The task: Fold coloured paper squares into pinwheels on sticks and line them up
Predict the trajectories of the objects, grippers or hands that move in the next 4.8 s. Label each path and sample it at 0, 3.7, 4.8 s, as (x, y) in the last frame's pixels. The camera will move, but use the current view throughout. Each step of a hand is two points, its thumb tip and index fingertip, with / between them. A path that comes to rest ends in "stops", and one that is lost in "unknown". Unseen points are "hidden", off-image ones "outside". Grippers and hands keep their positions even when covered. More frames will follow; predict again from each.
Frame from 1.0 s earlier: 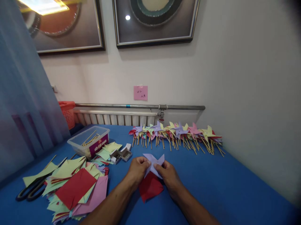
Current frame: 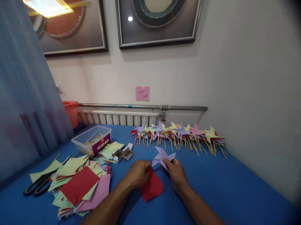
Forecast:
red paper square: (152, 185) (86, 174) (86, 174)
left hand: (146, 173)/(151, 175) (138, 167)/(142, 169) (142, 166)/(143, 170)

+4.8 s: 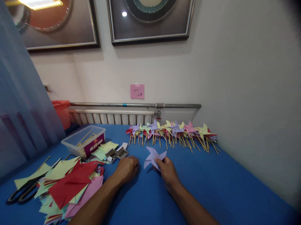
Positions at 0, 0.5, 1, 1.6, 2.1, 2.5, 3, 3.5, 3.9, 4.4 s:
purple paper pinwheel: (155, 158) (155, 158) (155, 158) (154, 159) (151, 162) stops
small metal pin: hidden hidden hidden (139, 159) (148, 163) stops
left hand: (136, 166)/(138, 169) (136, 167)/(139, 169) (136, 167)/(138, 170) (139, 159)/(138, 160) (147, 163)/(147, 165) stops
right hand: (154, 156)/(154, 158) (154, 156)/(154, 157) (154, 157)/(153, 157) (153, 157)/(152, 158) (149, 161)/(148, 160) (148, 162)/(147, 161) (148, 162)/(147, 161) (148, 162)/(147, 161) (146, 161)/(145, 159) (146, 161)/(145, 159)

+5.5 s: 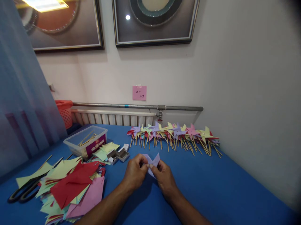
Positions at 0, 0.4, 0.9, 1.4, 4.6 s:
left hand: (147, 165)/(146, 166) (147, 164)/(148, 162) (147, 164)/(145, 150) (150, 163)/(146, 163) (95, 127)/(96, 129)

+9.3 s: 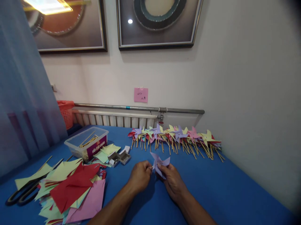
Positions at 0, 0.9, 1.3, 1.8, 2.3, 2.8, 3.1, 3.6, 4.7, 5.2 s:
purple paper pinwheel: (159, 164) (159, 164) (159, 165) (159, 164) (159, 164) (160, 164) (160, 164) (159, 164) (148, 153) (150, 152)
left hand: (150, 167)/(152, 172) (150, 168)/(152, 173) (150, 169)/(153, 173) (150, 169)/(153, 173) (150, 169)/(153, 174) (150, 170)/(153, 174) (151, 170)/(153, 174) (152, 171)/(153, 175) (150, 166)/(150, 165) (147, 157)/(146, 162)
right hand: (156, 162)/(157, 162) (157, 162)/(157, 162) (157, 162)/(158, 161) (158, 162)/(159, 162) (158, 163)/(160, 161) (157, 163)/(160, 160) (157, 163)/(160, 161) (157, 163)/(159, 162) (149, 171)/(151, 173) (150, 171)/(153, 173)

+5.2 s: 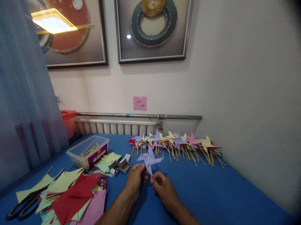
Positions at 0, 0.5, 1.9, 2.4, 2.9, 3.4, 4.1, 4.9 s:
purple paper pinwheel: (150, 159) (149, 159) (146, 158) (147, 159) (204, 142) stops
wooden stick: (151, 176) (151, 174) (151, 176) (152, 178) (208, 156) stops
left hand: (147, 164)/(146, 170) (149, 167)/(145, 172) (151, 169)/(149, 174) (154, 171)/(149, 176) (155, 177)/(152, 182) (156, 180)/(153, 185) (156, 181)/(154, 186) (145, 166)/(146, 172)
right hand: (151, 179)/(153, 182) (151, 179)/(153, 182) (154, 182)/(153, 186) (156, 183)/(154, 185) (206, 160)/(203, 162) (207, 157)/(204, 159) (206, 155)/(204, 157) (146, 176)/(152, 187)

